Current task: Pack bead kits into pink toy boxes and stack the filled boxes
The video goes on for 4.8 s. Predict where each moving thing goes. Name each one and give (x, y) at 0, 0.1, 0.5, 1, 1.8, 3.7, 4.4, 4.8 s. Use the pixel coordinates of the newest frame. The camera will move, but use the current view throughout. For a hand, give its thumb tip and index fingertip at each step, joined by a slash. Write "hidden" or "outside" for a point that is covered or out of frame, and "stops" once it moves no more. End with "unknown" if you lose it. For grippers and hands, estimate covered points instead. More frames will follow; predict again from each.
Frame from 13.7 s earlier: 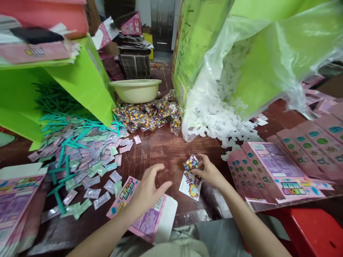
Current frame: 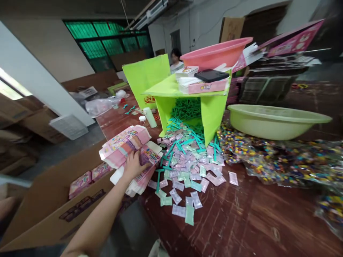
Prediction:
pink toy box: (144, 164) (145, 164) (166, 177) (247, 225) outside outside outside (217, 227)
bag of colorful beads: hidden hidden hidden hidden hidden (263, 168) outside outside
bag of colorful beads: hidden hidden hidden hidden hidden (243, 166) (273, 211) (273, 211)
left hand: (149, 164)/(140, 151) (154, 172)/(144, 153) unknown

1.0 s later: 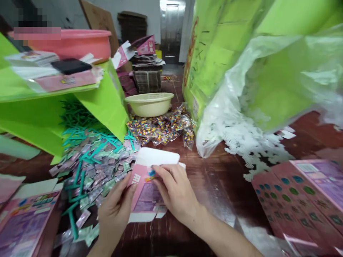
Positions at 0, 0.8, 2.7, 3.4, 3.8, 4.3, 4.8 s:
pink toy box: (149, 187) (168, 216) (167, 207) (162, 214) (146, 203) (154, 216) (147, 206)
bag of colorful beads: hidden hidden (161, 138) (226, 140) (224, 145) (174, 191) (150, 179)
bag of colorful beads: hidden hidden (153, 143) (173, 160) stops
left hand: (146, 192)/(139, 175) (155, 185)/(156, 182) (153, 203)/(156, 185) (153, 215)/(158, 199) (144, 196)/(138, 184) (154, 210)/(152, 193) (141, 206)/(137, 193)
right hand: (156, 180)/(153, 168) (184, 190)/(178, 179) (157, 145)/(157, 141) (219, 140)/(220, 142) (219, 146)/(228, 139) (182, 194)/(177, 184) (154, 180)/(150, 164)

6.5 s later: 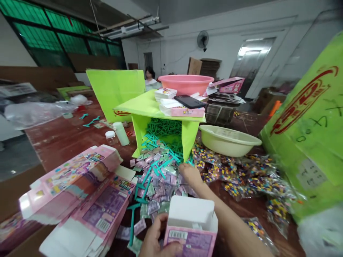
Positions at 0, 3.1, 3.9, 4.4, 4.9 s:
pink toy box: (190, 236) outside outside outside outside
stack of pattern cards: (166, 94) (237, 185) outside stops
left hand: (179, 243)/(172, 216) (230, 195)/(232, 170) outside/(248, 224) outside/(194, 243) outside/(200, 245)
right hand: (182, 170)/(180, 170) outside outside outside outside

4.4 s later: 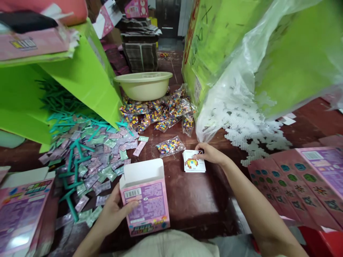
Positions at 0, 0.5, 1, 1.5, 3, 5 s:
pink toy box: (145, 201) (149, 200) (167, 198) (168, 196) (157, 202) (174, 180)
white pattern card: (195, 161) (208, 148) (167, 172) (160, 185) (159, 193) hidden
teal plastic tool: hidden hidden hidden (152, 202) (143, 207) hidden
left hand: (137, 197)/(130, 182) (142, 197)/(135, 179) (157, 206)/(149, 179) (158, 217)/(153, 188) unknown
right hand: (192, 156)/(197, 153) (213, 142)/(210, 144) (179, 165)/(173, 165) (186, 181)/(172, 177) (178, 184)/(173, 186) (179, 197)/(174, 181)

